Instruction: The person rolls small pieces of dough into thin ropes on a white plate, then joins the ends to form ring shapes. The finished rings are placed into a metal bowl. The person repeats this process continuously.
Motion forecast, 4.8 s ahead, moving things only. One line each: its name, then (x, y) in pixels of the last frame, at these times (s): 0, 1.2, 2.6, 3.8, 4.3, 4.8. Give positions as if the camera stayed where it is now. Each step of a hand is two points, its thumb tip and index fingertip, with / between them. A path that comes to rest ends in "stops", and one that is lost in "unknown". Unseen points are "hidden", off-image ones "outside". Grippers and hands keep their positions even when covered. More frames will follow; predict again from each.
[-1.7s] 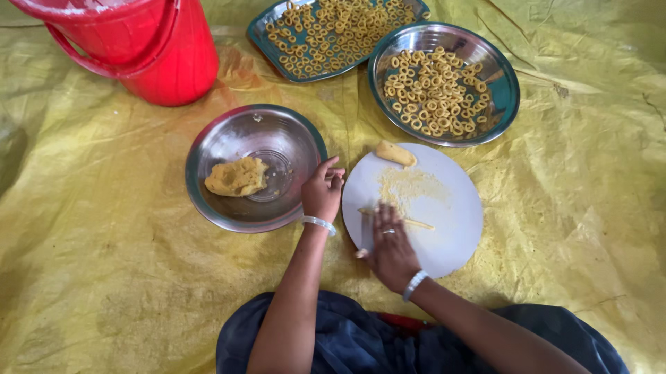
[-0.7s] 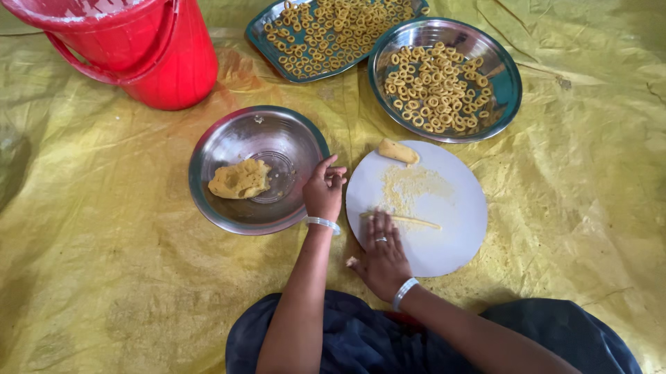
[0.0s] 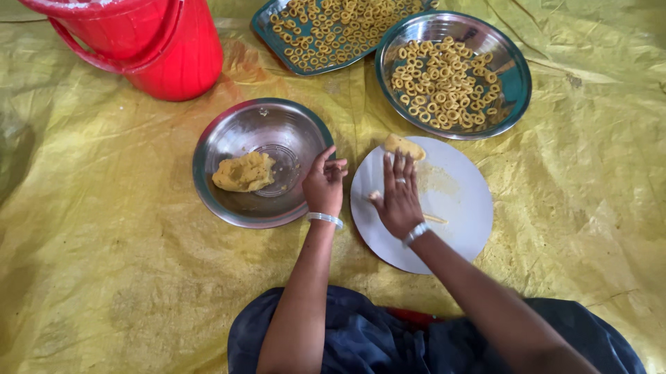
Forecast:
thin yellow dough rope: (410, 214) (404, 196) (406, 197) (404, 190) (407, 209) (423, 229)
left hand: (337, 166)/(333, 148) (330, 161)/(321, 141) (336, 163)/(330, 142) (338, 164)/(334, 144) (428, 221)/(409, 175) (446, 235)/(420, 191)
right hand: (370, 196)/(389, 156) (370, 176)/(375, 130) (384, 188)/(398, 142) (401, 188)/(421, 146) (536, 213)/(539, 196) (508, 212)/(527, 193)

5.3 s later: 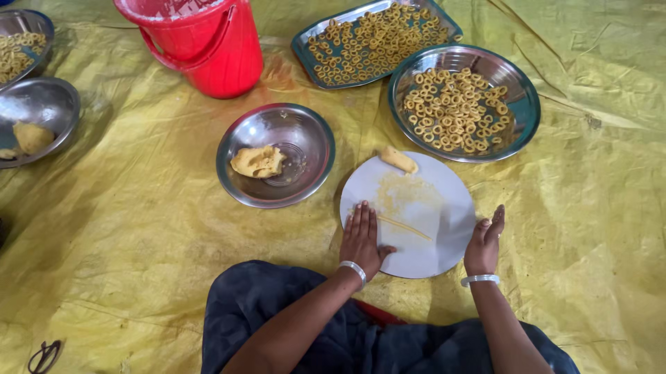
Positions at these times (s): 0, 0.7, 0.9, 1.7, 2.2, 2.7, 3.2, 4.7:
thin yellow dough rope: (389, 221) (398, 218) (400, 210) (398, 220) (401, 221) (400, 215) stops
left hand: (395, 247)/(370, 209) (403, 230)/(384, 194) (410, 211)/(389, 177) (385, 243)/(368, 206) (385, 244)/(373, 206) (381, 241)/(364, 204) (390, 234)/(373, 199) (397, 238)/(381, 200)
right hand: (485, 220)/(504, 207) (481, 219)/(496, 205) (479, 219)/(494, 206) (474, 218)/(487, 206) stops

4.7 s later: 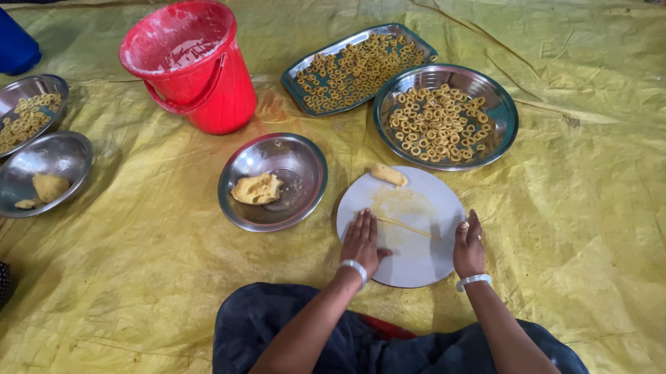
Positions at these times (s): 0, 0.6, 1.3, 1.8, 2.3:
left hand: (392, 251)/(373, 215) (400, 256)/(384, 222) (405, 234)/(394, 206) (421, 244)/(409, 212) (388, 241)/(374, 203)

